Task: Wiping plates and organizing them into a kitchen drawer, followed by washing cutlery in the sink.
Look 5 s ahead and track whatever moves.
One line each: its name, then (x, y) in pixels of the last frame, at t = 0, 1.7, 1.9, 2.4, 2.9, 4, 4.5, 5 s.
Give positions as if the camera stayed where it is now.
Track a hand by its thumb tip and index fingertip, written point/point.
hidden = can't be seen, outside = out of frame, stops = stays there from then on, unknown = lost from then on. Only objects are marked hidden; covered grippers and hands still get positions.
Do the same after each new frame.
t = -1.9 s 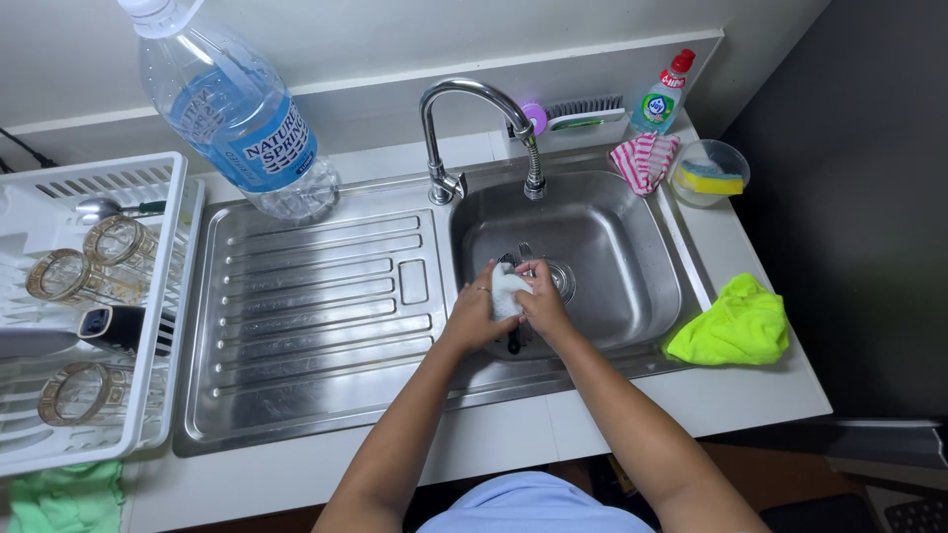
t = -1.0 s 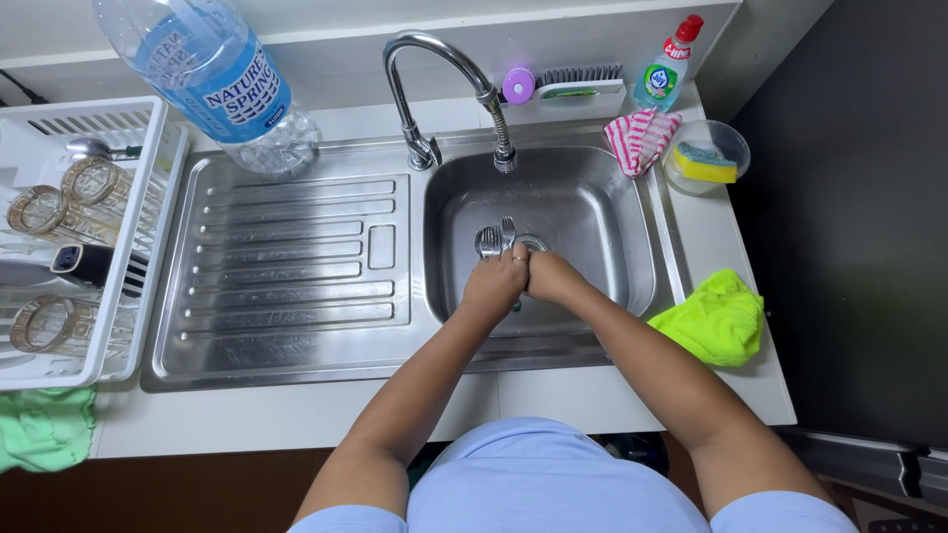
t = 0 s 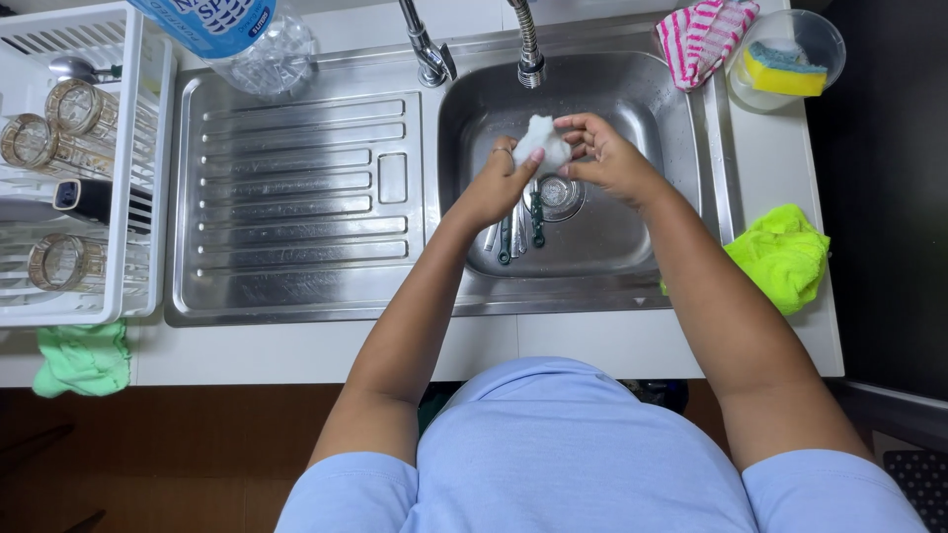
white dishcloth: (541, 145) outside outside outside outside hidden hidden hidden
chrome faucet lever: (447, 62) (437, 67) (427, 50) (436, 49) (435, 83) stops
green-handled fork: (536, 216) (536, 216) (536, 216) (527, 188) (516, 129) (511, 145) (479, 135) (352, 142)
left hand: (540, 151)/(521, 148) (408, 34)/(401, 36) (421, 47)/(415, 31) (430, 48)/(437, 43) (507, 107)/(485, 92) (517, 134)/(520, 134) (477, 182)/(484, 160) (386, 194)/(377, 180)
right hand: (553, 175)/(560, 125) outside (531, 132)/(531, 125) (521, 190)/(528, 186) (508, 122)/(513, 138) (515, 138)/(507, 142) (514, 141)/(505, 147) (490, 220)/(512, 210)

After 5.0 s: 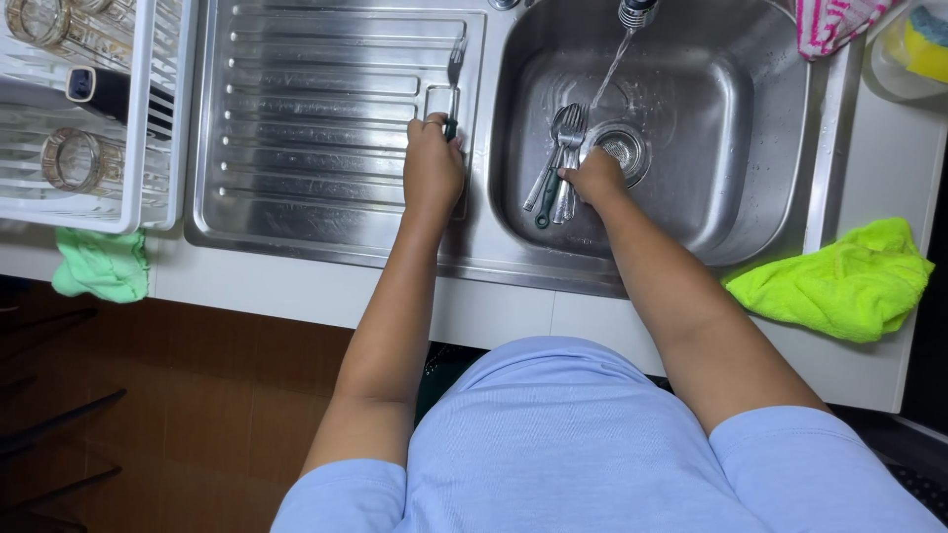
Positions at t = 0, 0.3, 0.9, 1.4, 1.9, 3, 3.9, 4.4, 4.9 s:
green-handled fork: (555, 175) (551, 179) (582, 147) (602, 108) (453, 102) (441, 103) stops
steel fork: hidden hidden hidden hidden (575, 160) (609, 118) (535, 93) (429, 91) (436, 89)
steel spoon: hidden hidden hidden hidden hidden hidden (582, 185) (593, 185) (619, 111)
left hand: (455, 139)/(446, 119) (448, 139)/(428, 120) (555, 134)/(539, 113) (580, 133)/(578, 148) (471, 121)/(452, 103) (625, 89)/(626, 65) (529, 123)/(528, 100) (427, 131)/(414, 108) (567, 114)/(552, 85)
right hand: (558, 174)/(585, 165) (547, 172)/(579, 159) (576, 140)/(585, 137) (605, 90)/(609, 95) (579, 134)/(592, 138) (608, 119)/(604, 115) (561, 108)/(552, 114) (582, 180)/(595, 172) (612, 129)/(622, 136)

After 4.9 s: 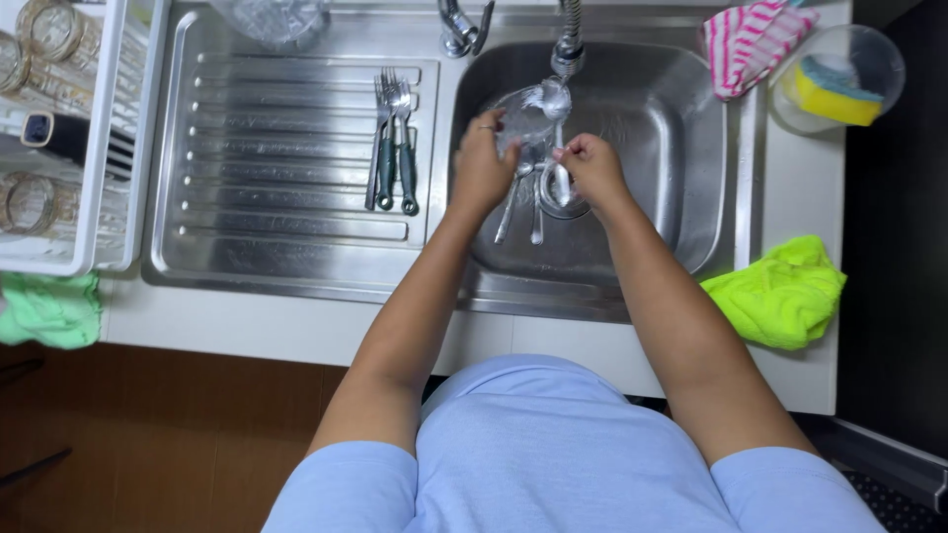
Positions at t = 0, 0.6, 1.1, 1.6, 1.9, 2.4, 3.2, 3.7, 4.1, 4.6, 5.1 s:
steel spoon: (558, 133) (586, 125) (591, 81) (588, 67) (582, 78) (575, 107) (439, 110) (355, 113) (358, 130) (384, 138) (384, 138)
steel spoon: (510, 204) (510, 204) (510, 204) (510, 204) (510, 204) (510, 204) (510, 204) (510, 204) (520, 193) (602, 131) (612, 131)
left hand: (514, 138)/(499, 112) (594, 80)/(603, 96) (588, 65)/(598, 57) (595, 77)/(600, 69) (591, 84)/(587, 70) (573, 102)/(574, 124) (447, 141)/(455, 115) (345, 163)/(336, 132) (380, 171)/(360, 148) (596, 134)/(589, 122) (620, 83)/(624, 101)
right hand: (556, 153)/(565, 160) (583, 161)/(585, 160) (595, 58)/(590, 68) (576, 50)/(593, 61) (590, 53)/(597, 58) (586, 73)/(582, 83) (564, 126)/(552, 108) (508, 191)/(534, 191) (516, 205)/(528, 211) (588, 164)/(587, 172) (610, 173)/(603, 190)

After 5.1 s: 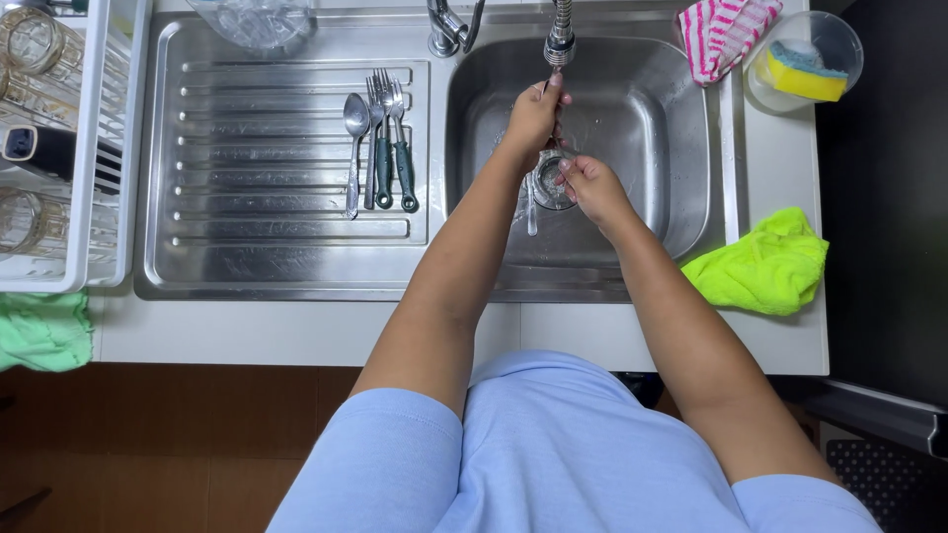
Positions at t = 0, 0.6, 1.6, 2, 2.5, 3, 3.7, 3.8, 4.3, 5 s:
steel spoon: (557, 126) (558, 128) (471, 134) (356, 128) (358, 126) (330, 119) stops
steel fork: (532, 204) (532, 204) (532, 204) (528, 187) (531, 187) (544, 124) (551, 139) (550, 141) (485, 123) (370, 139)
left hand: (561, 81)/(567, 97) (556, 119)/(549, 119) (442, 175)/(448, 145) (361, 161)/(352, 140) (370, 152)/(354, 128) (518, 138)/(501, 106) (545, 94)/(558, 105) (546, 103)/(557, 99) (466, 107)/(466, 92) (362, 149)/(337, 120)
right hand: (560, 166)/(555, 182) (561, 144)/(560, 155) (487, 87)/(481, 114) (512, 189)/(529, 172) (523, 204)/(536, 198) (528, 149)/(534, 142) (550, 162)/(546, 168) (541, 161)/(544, 168) (490, 149)/(491, 150) (394, 163)/(392, 152)

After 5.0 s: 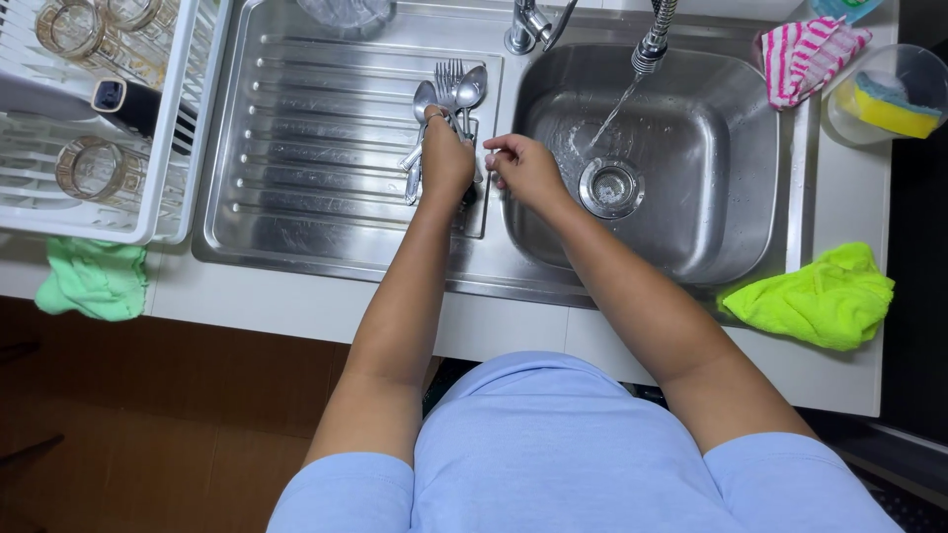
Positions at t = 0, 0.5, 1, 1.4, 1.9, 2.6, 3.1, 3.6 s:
steel fork: (459, 133) (440, 83) (433, 77) stops
yellow and blue sponge: (893, 107) (893, 107) (893, 107) (893, 107) (863, 95) (866, 101) (875, 90) (844, 84)
left hand: (460, 141)/(440, 110) (464, 144)/(454, 120) (501, 135)/(488, 107) (466, 135)/(455, 113) (465, 141)/(434, 121) (455, 134)/(428, 118) (456, 132)/(428, 119) (455, 128)/(431, 106)
right hand: (489, 160)/(487, 148) (550, 24)/(568, 11) (537, 50)/(564, 24) (772, 106)/(780, 105) (849, 74)/(894, 75) (840, 103)/(875, 92) (857, 80)/(905, 77) (845, 53)/(865, 41)

